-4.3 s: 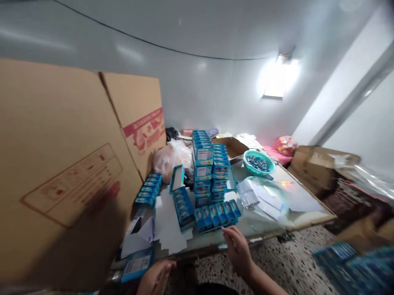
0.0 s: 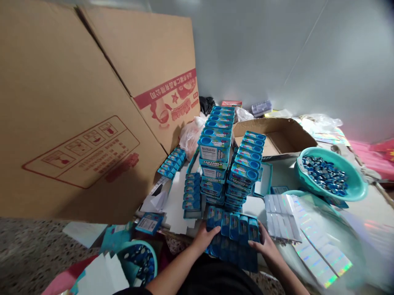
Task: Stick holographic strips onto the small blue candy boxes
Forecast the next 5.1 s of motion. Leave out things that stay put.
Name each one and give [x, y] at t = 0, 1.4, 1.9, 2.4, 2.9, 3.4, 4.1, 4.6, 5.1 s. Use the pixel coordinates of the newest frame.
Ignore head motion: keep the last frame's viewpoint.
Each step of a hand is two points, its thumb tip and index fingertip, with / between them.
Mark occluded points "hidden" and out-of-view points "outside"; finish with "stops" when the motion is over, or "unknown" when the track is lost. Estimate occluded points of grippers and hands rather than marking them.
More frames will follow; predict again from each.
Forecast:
stack of blue candy boxes: [232, 235] [168, 203] [178, 199] [177, 196] [177, 197] [177, 199] [179, 200] [177, 197] [175, 193]
row of blue candy boxes: hidden [217, 244] [217, 244] [217, 244] [217, 244] [217, 244] [217, 244] [217, 244] [230, 245]
bundle of white strip sheets: [282, 217] [282, 217] [282, 217] [282, 217] [282, 217] [282, 217] [282, 217] [282, 217] [257, 213]
right hand: [250, 239]/[253, 219] [169, 177]/[167, 175] [173, 176]/[174, 174] [178, 174]/[173, 171] [182, 173]/[178, 171] [181, 171]/[179, 169] [182, 173]/[180, 175] [196, 224]/[187, 223] [261, 231]/[269, 217]

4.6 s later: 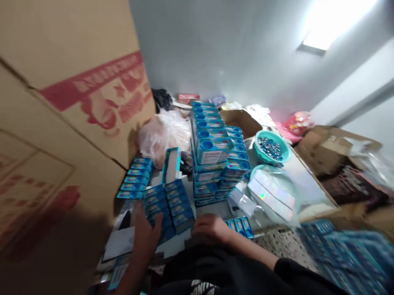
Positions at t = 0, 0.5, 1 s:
row of blue candy boxes: [237, 228] [239, 228] [258, 223]
bundle of white strip sheets: [242, 200] [242, 194] [255, 196]
right hand: [199, 233]/[189, 238] [248, 207]/[250, 193] [268, 207]/[265, 207]

